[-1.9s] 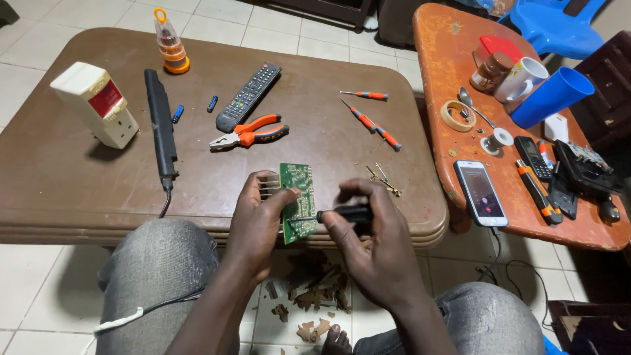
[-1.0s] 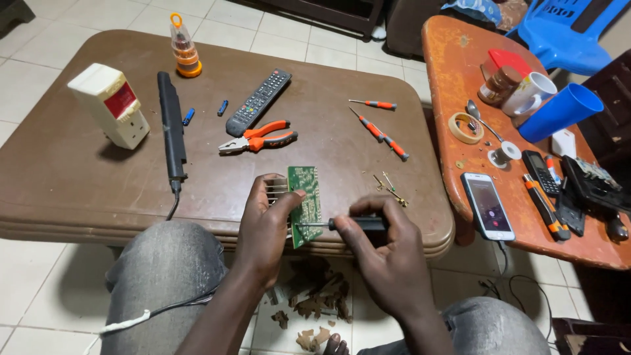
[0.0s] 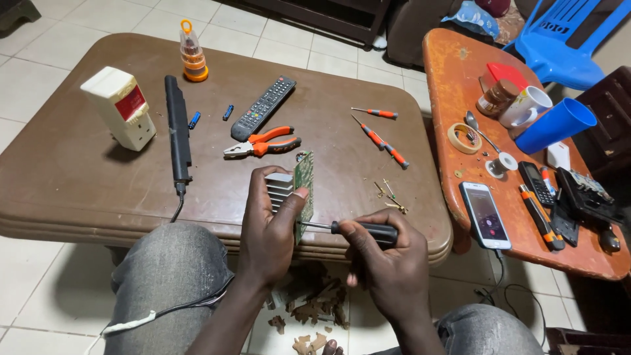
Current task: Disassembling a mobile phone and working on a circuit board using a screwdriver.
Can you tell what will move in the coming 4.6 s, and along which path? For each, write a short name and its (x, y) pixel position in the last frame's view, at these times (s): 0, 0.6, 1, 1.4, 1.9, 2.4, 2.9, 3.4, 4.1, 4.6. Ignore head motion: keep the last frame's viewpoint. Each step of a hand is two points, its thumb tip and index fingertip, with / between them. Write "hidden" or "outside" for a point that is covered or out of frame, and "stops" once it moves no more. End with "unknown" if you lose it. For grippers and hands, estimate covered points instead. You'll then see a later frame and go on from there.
green circuit board with heat sink: (297, 193) (296, 194) (292, 191) (275, 176) (290, 184) (290, 188) (295, 192) (288, 186) (288, 193) (283, 194)
black-handled screwdriver: (353, 230) (353, 225) (345, 231) (312, 232) (304, 245) (298, 244) (323, 251) (332, 233) (323, 230) (312, 231)
left hand: (300, 191)/(290, 179) (295, 187)/(287, 177) (296, 187)/(286, 173) (289, 184)/(269, 165) (295, 208)/(293, 178) (299, 207)/(294, 184) (300, 188)/(293, 181) (266, 159)/(277, 150) (278, 161)/(283, 163) (276, 160)/(282, 164)
right hand: (345, 225)/(354, 232) (351, 223)/(365, 223) (348, 228)/(343, 224) (315, 241)/(313, 219) (308, 242)/(288, 263) (299, 250)/(299, 253) (321, 264)/(325, 245) (326, 232)/(331, 223) (318, 234)/(328, 226) (311, 240)/(317, 237)

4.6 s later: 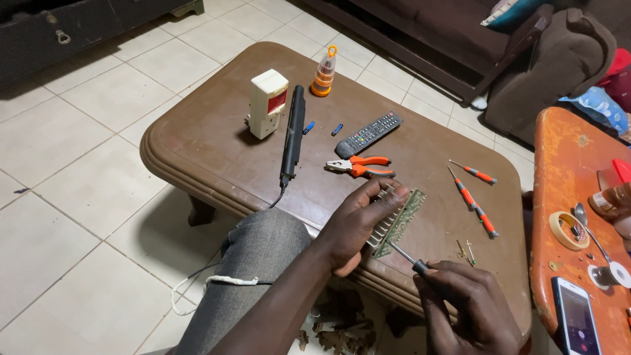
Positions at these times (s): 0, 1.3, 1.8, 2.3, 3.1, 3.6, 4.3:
green circuit board with heat sink: (396, 223) (398, 222) (400, 229) (397, 231) (404, 231) (405, 237) (395, 234)
black-handled screwdriver: (422, 268) (396, 285) (385, 269) (393, 282) (401, 288) (386, 272) (382, 259)
left hand: (403, 191)/(402, 195) (406, 194)/(415, 207) (410, 196)/(397, 222) (411, 197)/(402, 222) (416, 201)/(418, 220) (415, 205)/(405, 227) (404, 197)/(400, 218)
right hand: (417, 276)/(428, 276) (407, 274)/(391, 272) (391, 274)/(378, 268) (387, 287)/(398, 281) (409, 269)/(399, 273) (390, 276)/(380, 270) (384, 281)/(386, 262)

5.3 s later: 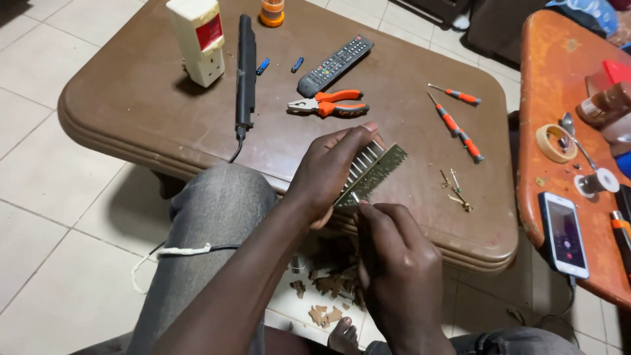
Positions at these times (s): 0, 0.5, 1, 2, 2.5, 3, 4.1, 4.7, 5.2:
green circuit board with heat sink: (372, 174) (373, 176) (361, 163) (354, 163) (364, 171) (355, 169) (360, 170) (367, 168) (378, 183)
black-handled screwdriver: (358, 202) (368, 219) (375, 215) (365, 216) (361, 224) (372, 215) (390, 204) (407, 203) (435, 191)
left hand: (374, 127)/(374, 151) (380, 134)/(387, 154) (352, 114)/(364, 131) (349, 116)/(360, 136) (363, 135)/(370, 153) (356, 126)/(362, 120) (357, 118)/(355, 122) (363, 120)/(369, 117) (375, 134)/(391, 150)
right hand: (360, 225)/(359, 204) (375, 231)/(379, 213) (366, 220)/(374, 209) (356, 221)/(369, 217) (366, 214)/(350, 229) (360, 214)/(369, 209) (392, 211)/(396, 198) (426, 198)/(416, 208) (438, 198)/(452, 190)

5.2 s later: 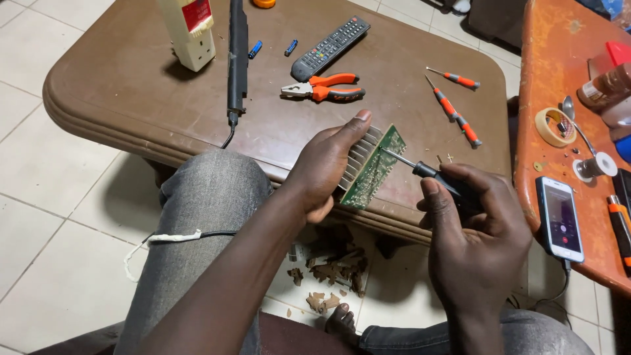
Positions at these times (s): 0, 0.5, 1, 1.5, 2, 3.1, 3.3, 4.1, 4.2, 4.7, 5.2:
green circuit board with heat sink: (371, 166) (372, 164) (370, 165) (384, 173) (373, 152) (420, 174) (408, 174) (402, 166) (401, 163) (405, 159) (438, 153)
black-handled screwdriver: (428, 173) (433, 173) (425, 172) (396, 183) (470, 178) (503, 194) (487, 192) (496, 191) (499, 191) (498, 200) (525, 197)
left hand: (367, 114)/(384, 132) (368, 113)/(382, 128) (372, 115)/(381, 113) (383, 121)/(399, 129) (348, 97)/(355, 99) (413, 148)/(416, 159) (406, 144)/(406, 154) (389, 131)/(393, 148) (387, 130)/(388, 142) (383, 134)/(370, 119) (553, 321)/(542, 322)
right hand: (431, 180)/(445, 171) (436, 181)/(451, 171) (437, 177)/(436, 174) (383, 192)/(379, 209) (460, 180)/(448, 197) (449, 191)/(479, 202) (434, 185)/(447, 169) (438, 182)/(469, 210) (435, 184)/(475, 209) (432, 188)/(475, 215) (457, 183)/(497, 219)

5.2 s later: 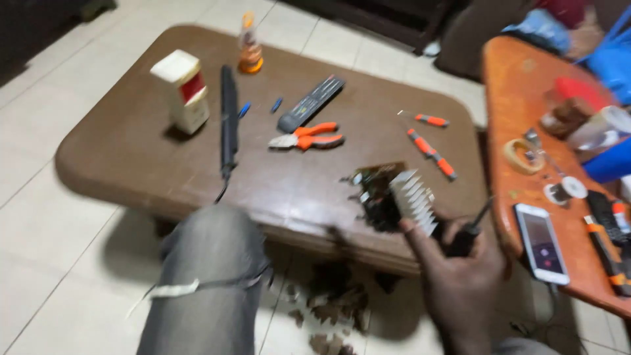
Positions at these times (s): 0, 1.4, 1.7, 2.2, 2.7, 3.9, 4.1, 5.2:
green circuit board with heat sink: (392, 197) (291, 237) (292, 239) (291, 252) (291, 256) (293, 265) (294, 262) (288, 264)
black-handled screwdriver: (468, 233) (332, 292) (382, 240) (370, 237) (363, 243) (373, 250) (368, 246) (364, 255)
left hand: (500, 348)/(494, 350) (253, 146)/(296, 199) (256, 139)/(290, 192) (287, 147)/(310, 205) (300, 151)/(313, 208) (323, 174)/(324, 224) (318, 171)/(320, 220) (321, 179)/(317, 229)
right hand: (412, 223)/(448, 254) (271, 299)/(319, 280) (388, 251)/(378, 234) (377, 252)/(391, 236) (377, 259)/(389, 242) (388, 240)/(390, 243) (381, 258)/(403, 229) (377, 250)/(373, 265)

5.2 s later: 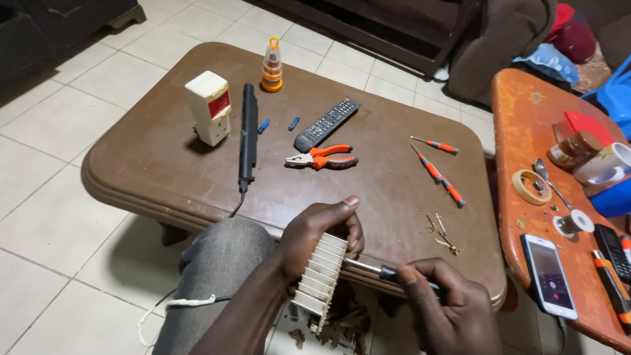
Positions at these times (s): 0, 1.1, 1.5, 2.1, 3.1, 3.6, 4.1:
green circuit board with heat sink: (322, 278) (304, 273) (308, 273) (304, 265) (304, 256) (308, 255) (320, 250)
black-handled screwdriver: (391, 274) (368, 273) (353, 282) (351, 285) (341, 287) (343, 299) (370, 295)
left hand: (357, 199)/(352, 246) (353, 199)/(339, 246) (363, 209)/(344, 254) (339, 178)/(330, 230) (336, 171)/(331, 221) (349, 185)/(339, 230) (339, 165)/(348, 225)
right hand: (405, 270)/(399, 285) (365, 277)/(374, 266) (361, 277)/(341, 305) (360, 280)/(355, 301) (341, 293)/(342, 291) (353, 287)/(360, 326) (358, 302)/(373, 289)

